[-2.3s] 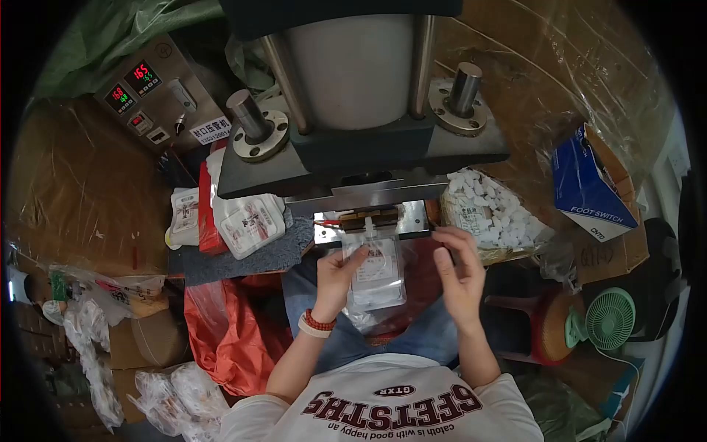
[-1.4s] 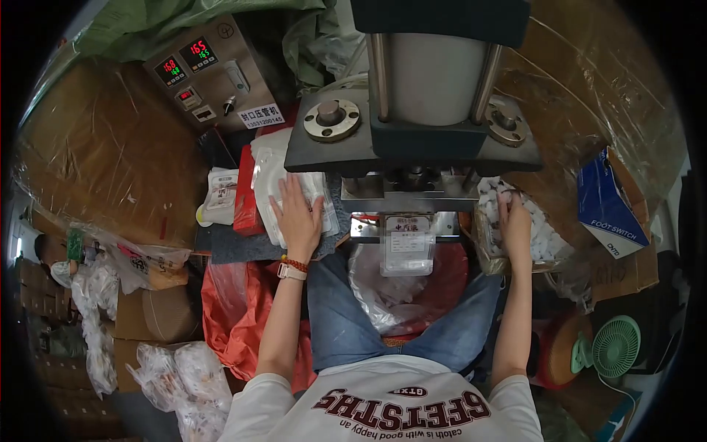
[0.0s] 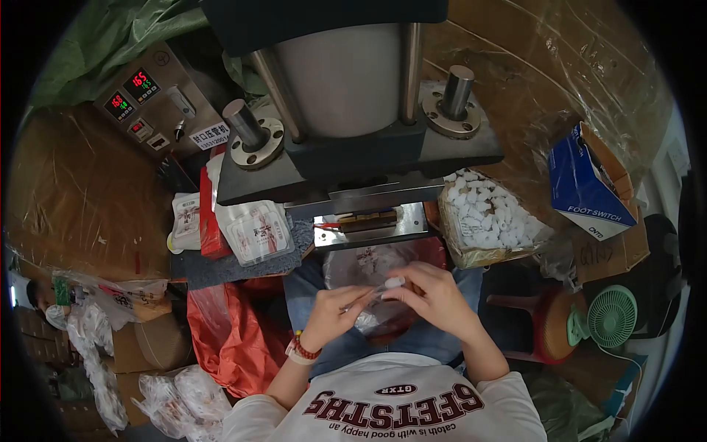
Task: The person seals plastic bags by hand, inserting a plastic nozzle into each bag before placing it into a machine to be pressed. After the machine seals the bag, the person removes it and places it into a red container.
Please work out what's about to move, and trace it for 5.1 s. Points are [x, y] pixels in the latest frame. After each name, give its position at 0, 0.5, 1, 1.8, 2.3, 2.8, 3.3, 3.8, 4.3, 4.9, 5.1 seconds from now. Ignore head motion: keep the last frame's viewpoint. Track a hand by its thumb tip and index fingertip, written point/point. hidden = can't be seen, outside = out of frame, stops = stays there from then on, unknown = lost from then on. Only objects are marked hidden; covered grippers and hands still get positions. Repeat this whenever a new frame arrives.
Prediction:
printed plastic bag: [367, 301] [370, 252] [370, 256] hidden hidden hidden hidden hidden hidden hidden hidden
printed plastic bag: [258, 233] [258, 233] [295, 272] [370, 298] [373, 253] [372, 251] hidden hidden hidden hidden hidden
printed plastic bag: hidden hidden [255, 231] [255, 231] [255, 231] [278, 266] [339, 301] [373, 258] [370, 251] hidden hidden
printed plastic bag: hidden hidden hidden hidden hidden [255, 231] [255, 231] [255, 231] [265, 241] [364, 314] [375, 284]
white plastic nozzle: hidden hidden [420, 261] [390, 281] hidden hidden hidden hidden hidden hidden hidden
white plastic nozzle: hidden hidden hidden hidden hidden [472, 204] [376, 295] [368, 217] hidden hidden hidden
white plastic nozzle: hidden hidden hidden hidden hidden hidden hidden [480, 243] [410, 295] [369, 300] [377, 243]
left hand: [370, 301]/[371, 290] [368, 242]/[373, 243] [292, 290]/[300, 271] [376, 290]/[378, 279] [366, 233]/[371, 232] [293, 284]/[288, 260] [336, 308]/[350, 290] [368, 241]/[374, 239] [291, 270]/[279, 242] [354, 308]/[365, 296] [371, 280]/[376, 284]
right hand: [390, 297]/[391, 271] [464, 217]/[467, 202] [415, 274]/[419, 245] [394, 292]/[388, 270] [465, 220]/[469, 210] [471, 206]/[473, 193] [390, 307]/[377, 295] [477, 248]/[478, 218] [410, 295]/[396, 282] [384, 313]/[375, 291] [405, 281]/[410, 245]

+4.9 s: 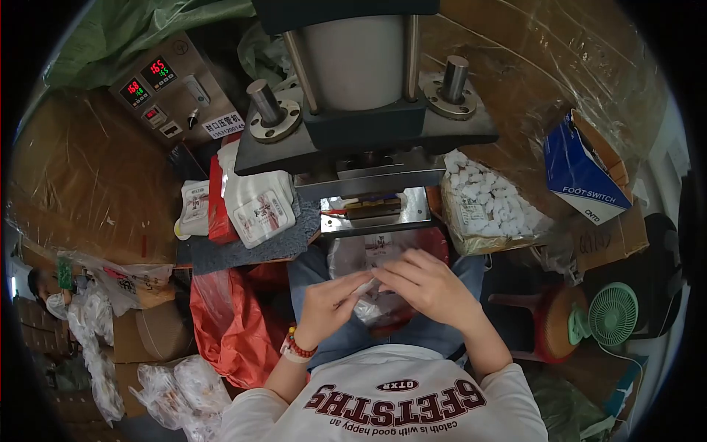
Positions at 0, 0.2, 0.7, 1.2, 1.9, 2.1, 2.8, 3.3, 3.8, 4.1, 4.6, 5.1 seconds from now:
printed plastic bag: [368, 290] [379, 266] [372, 228] [372, 228] hidden hidden hidden hidden hidden hidden hidden hidden
printed plastic bag: [263, 217] [263, 217] [263, 217] [319, 262] [379, 237] [376, 232] hidden hidden hidden hidden hidden hidden
printed plastic bag: hidden hidden hidden [262, 216] [262, 216] [262, 216] [334, 266] [377, 241] [375, 233] [375, 233] hidden hidden
printed plastic bag: hidden hidden hidden hidden hidden hidden [261, 216] [261, 216] [265, 217] [314, 253] [376, 252] [374, 233]
white plastic nozzle: [373, 278] [381, 229] hidden hidden hidden hidden hidden hidden hidden hidden hidden hidden
white plastic nozzle: hidden hidden hidden [358, 259] hidden hidden [372, 219] hidden hidden hidden hidden hidden
white plastic nozzle: hidden hidden hidden hidden hidden [454, 189] [365, 269] [372, 202] hidden hidden hidden hidden
white plastic nozzle: hidden hidden hidden hidden hidden hidden hidden hidden [469, 183] [372, 247] [371, 208] [371, 206]
left hand: [358, 289]/[369, 277] [375, 264]/[380, 269] [333, 220]/[305, 204] [315, 272]/[323, 255] [369, 217]/[375, 220] [351, 222]/[345, 215] [336, 279]/[346, 261] [368, 222]/[375, 225] [294, 247]/[279, 218] [317, 269]/[319, 250] [373, 240]/[377, 246] [313, 215]/[283, 191]
right hand: [388, 292]/[379, 269] [409, 259]/[414, 223] [462, 203]/[463, 190] [377, 266]/[369, 246] [466, 195]/[465, 180] [463, 200]/[458, 184] [371, 280]/[363, 260] [468, 190]/[472, 176] [474, 195]/[476, 182] [380, 256]/[375, 241] [433, 219]/[442, 196] [472, 195]/[469, 185]

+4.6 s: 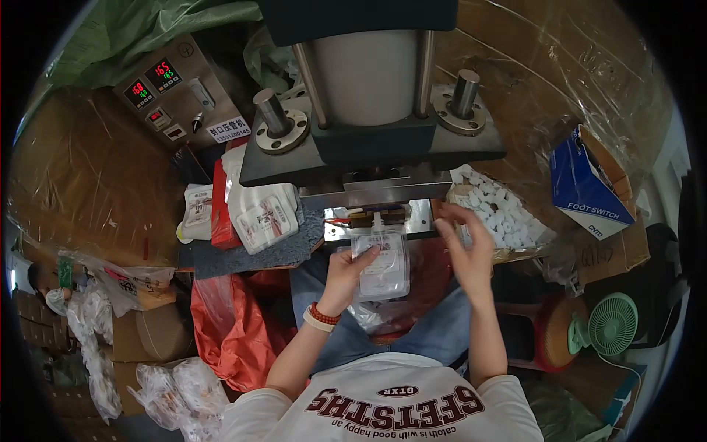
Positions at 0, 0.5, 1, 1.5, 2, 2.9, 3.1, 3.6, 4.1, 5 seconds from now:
printed plastic bag: [380, 263] [378, 244] [378, 244] hidden hidden hidden hidden hidden hidden hidden
printed plastic bag: [265, 222] [265, 222] [317, 267] [366, 296] [381, 248] [379, 279] hidden hidden hidden hidden
printed plastic bag: hidden hidden [266, 223] [266, 223] [266, 223] [333, 273] [349, 277] [384, 255] [380, 245] hidden
printed plastic bag: hidden hidden hidden hidden hidden [265, 223] [265, 223] [265, 223] [266, 220] [383, 261]
white plastic nozzle: hidden [475, 198] [377, 268] [382, 283] [381, 268] [379, 242] hidden hidden hidden hidden
white plastic nozzle: hidden hidden hidden hidden hidden [469, 223] [390, 277] [379, 214] hidden hidden
white plastic nozzle: hidden hidden hidden hidden hidden hidden hidden hidden [482, 200] [377, 218]
left hand: [377, 250]/[381, 256] [317, 224]/[288, 199] [319, 280]/[327, 260] [354, 293]/[369, 274] [374, 225]/[380, 229] [334, 287]/[340, 269] [348, 294]/[359, 275] [375, 235]/[381, 240] [297, 241]/[268, 217] [375, 240]/[382, 245]
right hand: [437, 232]/[447, 208] [476, 206]/[473, 197] [377, 282]/[381, 264] [383, 293]/[382, 272] [475, 204]/[482, 194] [462, 232]/[465, 215] [400, 291]/[396, 275] [472, 220]/[481, 201] [483, 205]/[485, 194] [470, 223]/[479, 204]

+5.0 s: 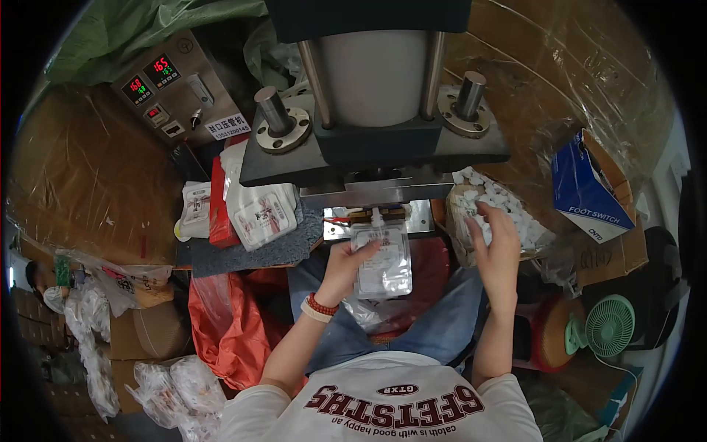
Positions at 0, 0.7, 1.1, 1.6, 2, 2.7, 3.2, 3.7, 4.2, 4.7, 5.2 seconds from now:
printed plastic bag: [382, 261] [380, 244] hidden hidden hidden hidden hidden hidden hidden hidden hidden
printed plastic bag: [264, 220] [287, 257] [353, 293] [380, 251] [380, 246] hidden hidden hidden hidden hidden hidden
printed plastic bag: hidden [263, 220] [263, 220] [263, 220] [264, 216] [360, 292] [378, 247] [376, 250] hidden hidden hidden
printed plastic bag: hidden hidden hidden hidden hidden [264, 221] [264, 221] [288, 255] [373, 288] [378, 246] [379, 252]
printed plastic bag: hidden hidden hidden hidden hidden hidden hidden [265, 220] [265, 220] [265, 220] [294, 260]
white plastic nozzle: hidden [489, 221] [378, 292] [376, 211] hidden hidden hidden hidden hidden hidden hidden
white plastic nozzle: hidden hidden hidden hidden [480, 205] [376, 259] hidden hidden hidden hidden hidden
white plastic nozzle: hidden hidden hidden hidden hidden hidden hidden [415, 254] [382, 251] hidden hidden
left hand: [375, 240]/[382, 245] [300, 275]/[295, 248] [347, 299]/[361, 282] [373, 228]/[379, 233] [304, 224]/[279, 204] [361, 281]/[361, 277] [364, 224]/[370, 234] [296, 273]/[299, 255] [370, 279]/[371, 270] [372, 230]/[370, 242] [303, 271]/[306, 257]
right hand: [471, 224]/[480, 206] [479, 206]/[482, 196] [391, 299]/[417, 258] [469, 221]/[476, 206] [475, 216]/[477, 211] [380, 275]/[384, 244] [474, 213]/[478, 206] [409, 263]/[408, 242] [390, 272]/[391, 247] [475, 210]/[478, 204] [403, 263]/[406, 247]

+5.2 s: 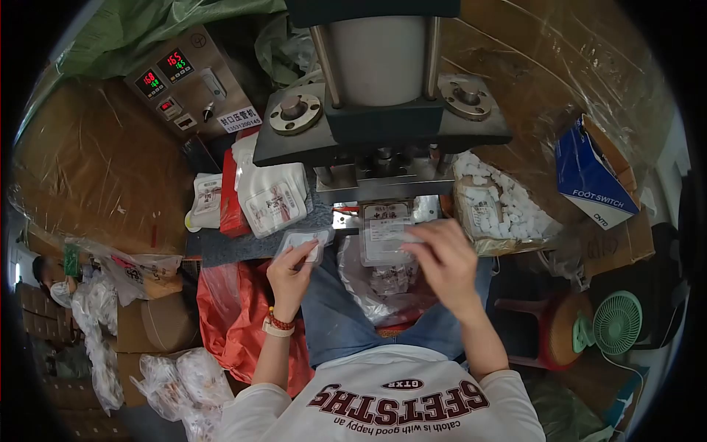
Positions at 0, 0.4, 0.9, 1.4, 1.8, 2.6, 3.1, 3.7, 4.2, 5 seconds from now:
printed plastic bag: [304, 246] [379, 288] [391, 233] [389, 233] hidden hidden hidden hidden hidden hidden
printed plastic bag: [275, 208] [275, 208] [275, 208] [293, 244] [368, 290] [387, 223] [387, 223] hidden hidden hidden
printed plastic bag: hidden hidden hidden [276, 205] [276, 205] [277, 200] [328, 247] [389, 238] [389, 234] hidden
printed plastic bag: hidden hidden hidden hidden hidden hidden [275, 205] [275, 205] [283, 212] [392, 268]
white plastic nozzle: [411, 239] [387, 268] hidden hidden hidden hidden hidden hidden hidden hidden
white plastic nozzle: hidden hidden hidden [450, 233] [381, 275] [384, 229] [386, 200] hidden hidden hidden
white plastic nozzle: hidden hidden hidden hidden hidden [486, 188] [364, 258] [385, 199] hidden hidden
left hand: [312, 259]/[315, 245] [367, 280]/[375, 265] [379, 210]/[384, 215] [303, 261]/[304, 239] [356, 283]/[368, 269] [320, 218]/[301, 197] [341, 259]/[346, 247] [384, 214]/[388, 218] [308, 244]/[296, 216] [389, 264]/[390, 261]
right hand: [411, 246]/[413, 230] [388, 283]/[384, 255] [466, 201]/[472, 186] [442, 242]/[448, 221] [380, 286]/[380, 261] [484, 196]/[487, 186] [371, 262]/[365, 245] [477, 195]/[484, 183] [492, 197]/[495, 186] [402, 255]/[411, 210]

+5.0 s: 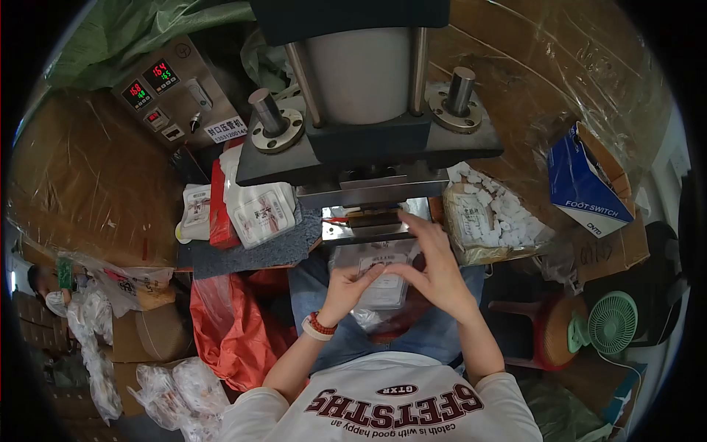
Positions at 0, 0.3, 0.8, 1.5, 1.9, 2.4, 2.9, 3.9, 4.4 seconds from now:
printed plastic bag: [381, 281] [367, 276] [350, 322] hidden hidden [343, 277] [353, 321] [375, 245] hidden
printed plastic bag: [264, 217] [264, 217] [264, 217] [264, 217] [264, 217] [264, 217] [264, 217] [288, 255] [362, 310]
white plastic nozzle: hidden hidden hidden hidden hidden [388, 286] [374, 310] hidden hidden
white plastic nozzle: hidden hidden hidden hidden hidden hidden hidden [464, 215] [375, 295]
left hand: [378, 275]/[380, 272] [355, 267]/[363, 268] [334, 308]/[344, 308] unknown
right hand: [391, 269]/[399, 223] [464, 280]/[457, 270] [401, 263]/[399, 255] [349, 262]/[341, 254] [366, 278]/[357, 271] [389, 288]/[385, 281] [372, 319]/[368, 301] [457, 218]/[459, 205] [375, 318]/[365, 290]

